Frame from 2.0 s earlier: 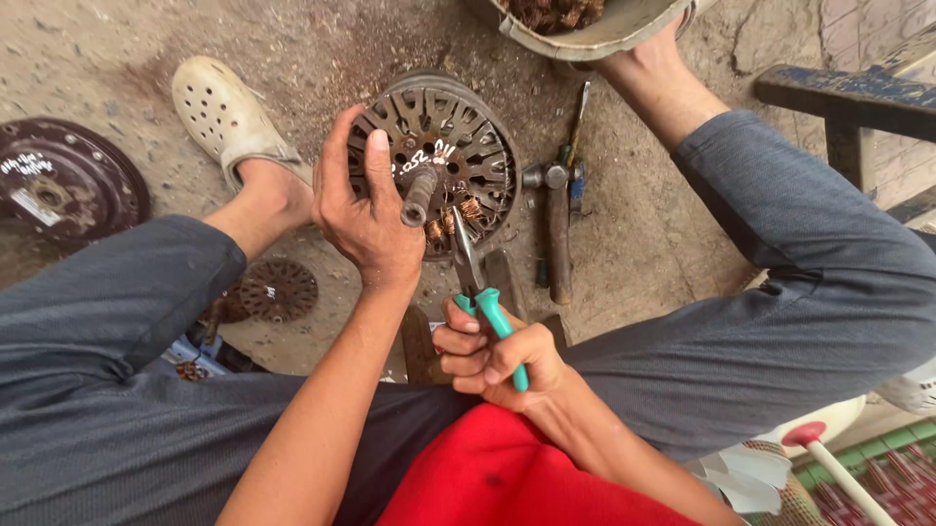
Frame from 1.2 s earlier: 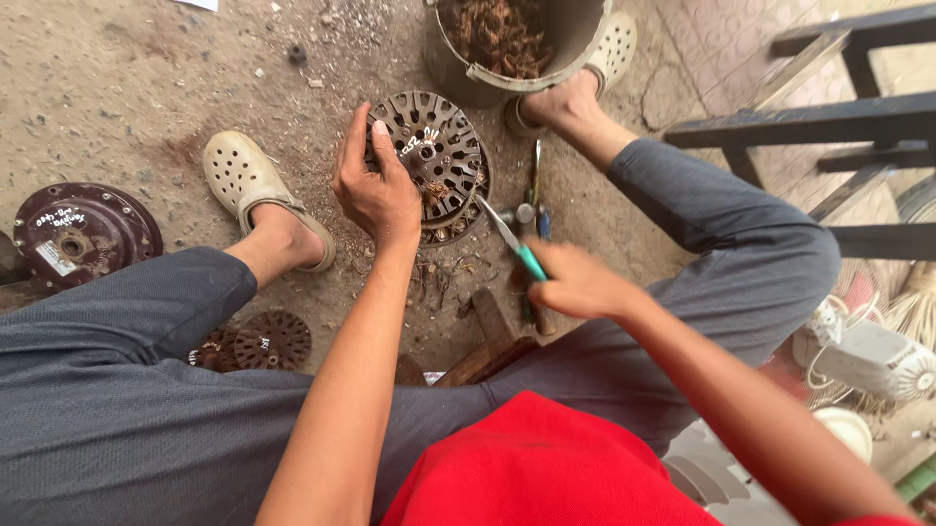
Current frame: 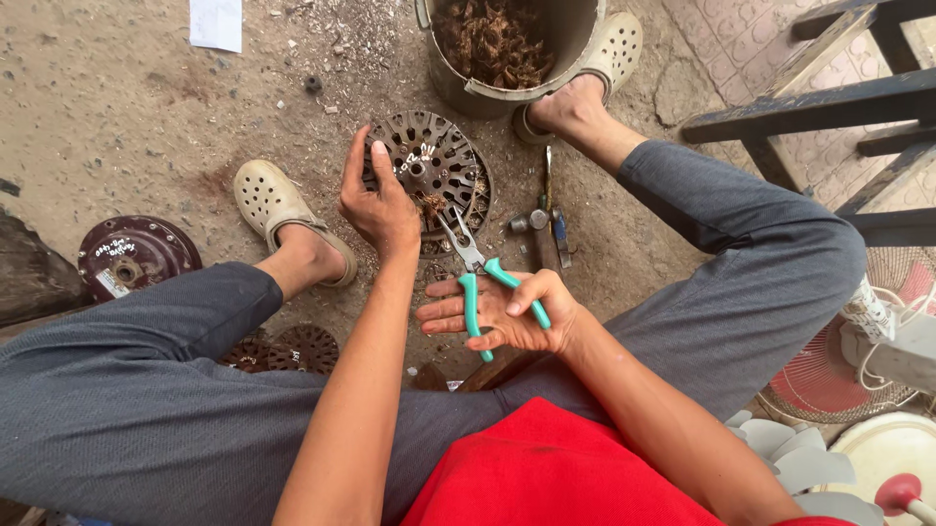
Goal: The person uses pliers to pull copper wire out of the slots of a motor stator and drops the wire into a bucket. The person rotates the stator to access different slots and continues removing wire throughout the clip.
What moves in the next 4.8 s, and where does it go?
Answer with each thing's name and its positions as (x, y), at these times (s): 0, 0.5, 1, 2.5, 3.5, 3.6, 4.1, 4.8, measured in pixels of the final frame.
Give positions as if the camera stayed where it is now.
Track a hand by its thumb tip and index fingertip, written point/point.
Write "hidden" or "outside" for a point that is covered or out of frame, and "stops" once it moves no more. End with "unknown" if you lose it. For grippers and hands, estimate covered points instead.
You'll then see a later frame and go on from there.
teal-handled pliers: (477, 266) (468, 249) (476, 244) (503, 253) (503, 278) (509, 269) (501, 219) (505, 231)
slotted round motor stator: (420, 168) (417, 170) (422, 195) (430, 207) (439, 212) (443, 215) (414, 194) (431, 197)
clump of copper wire: (431, 205) (429, 205) (428, 228) (428, 228) (444, 256) (446, 252) (444, 208) (451, 214)
left hand: (376, 146)/(361, 126) (377, 148)/(362, 130) (476, 119)/(433, 109) (445, 121)/(405, 158) (454, 130)/(419, 158) (447, 129)/(416, 159) (403, 110)/(390, 147) (433, 111)/(402, 146)
right hand: (511, 303)/(425, 288) (492, 273)/(444, 275) (490, 272)/(435, 254) (503, 280)/(501, 283) (520, 298)/(517, 283) (528, 289)/(525, 274) (534, 245)/(523, 206) (545, 255)/(506, 278)

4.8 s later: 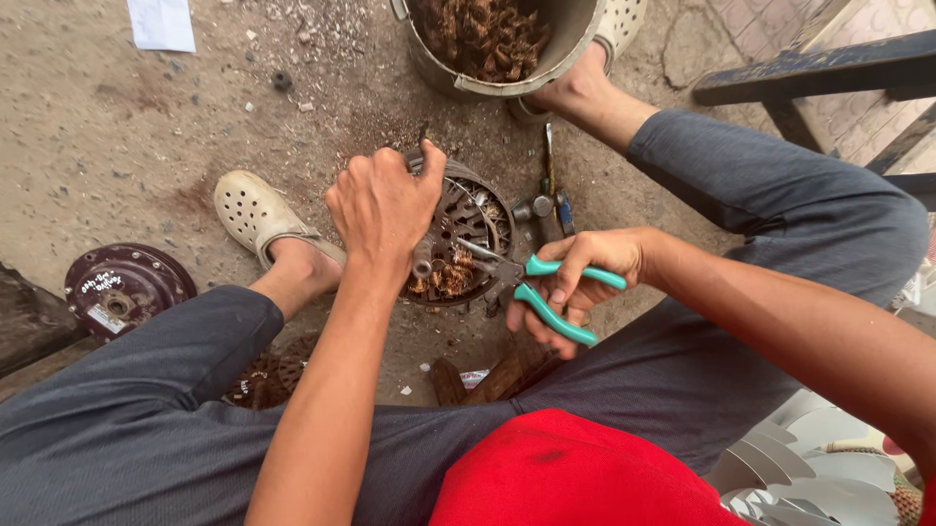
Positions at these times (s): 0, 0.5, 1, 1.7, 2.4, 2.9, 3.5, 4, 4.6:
teal-handled pliers: (521, 275) (520, 292) (574, 308) (549, 169) (594, 240) (514, 280) (573, 241) (507, 236) (513, 283)
slotted round motor stator: (434, 237) (443, 239) (421, 233) (406, 254) (414, 242) (418, 263) (420, 227) (421, 226) (423, 216)
clump of copper wire: (459, 260) (459, 275) (539, 253) hidden hidden hidden hidden hidden hidden
left hand: (427, 143)/(397, 181) (441, 143)/(413, 179) (417, 138)/(389, 180) (402, 221)/(431, 234) (435, 186)/(440, 239) (324, 205)/(364, 230) (365, 191)/(365, 193) (390, 191)/(372, 189) (402, 188)/(372, 179)
right hand: (568, 303)/(526, 324) (541, 326)/(511, 301) (562, 333)/(542, 291) (542, 194)/(539, 191) (568, 285)/(556, 227) (524, 303)/(537, 262) (506, 260)/(522, 241) (516, 275)/(524, 250) (527, 322)/(519, 294)

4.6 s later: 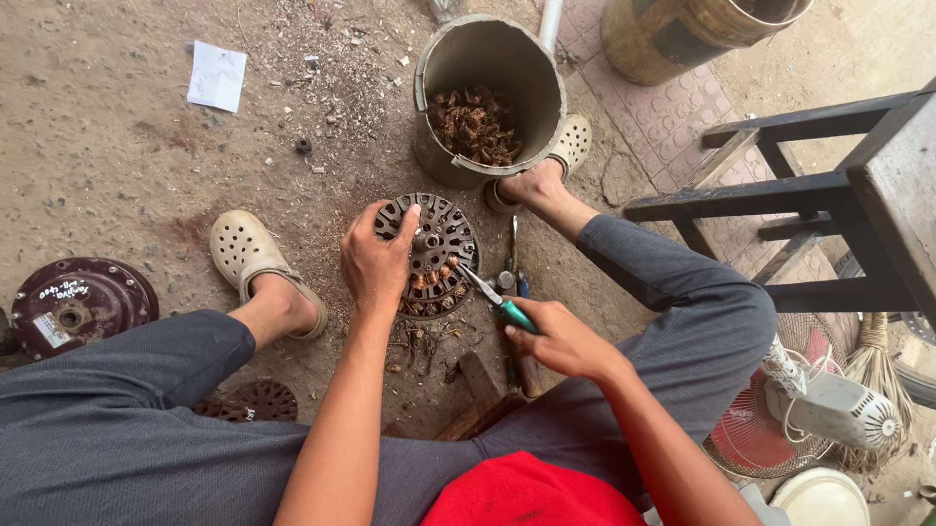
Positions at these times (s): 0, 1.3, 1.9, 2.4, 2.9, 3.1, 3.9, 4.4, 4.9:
teal-handled pliers: (500, 302) (497, 293) (504, 293) (501, 282) hidden outside (505, 295) (511, 297) (516, 290)
slotted round motor stator: (427, 243) (428, 241) (431, 241) (426, 249) (433, 247) (435, 246) (444, 243) (447, 250) (441, 253)
left hand: (416, 213)/(387, 207) (420, 208)/(393, 199) (419, 209)/(394, 202) (420, 212)/(394, 205) (439, 183)/(408, 179) (445, 188)/(412, 185) (461, 220)/(426, 198) (462, 226)/(426, 206) (456, 230)/(419, 206)
right hand: (511, 336)/(503, 315) (497, 311)/(488, 326) (502, 331)/(500, 329) (520, 314)/(513, 282) (547, 215)/(536, 196) (552, 222)/(539, 203) (524, 340)/(507, 325) (541, 334)/(522, 302) (534, 306)/(508, 330)

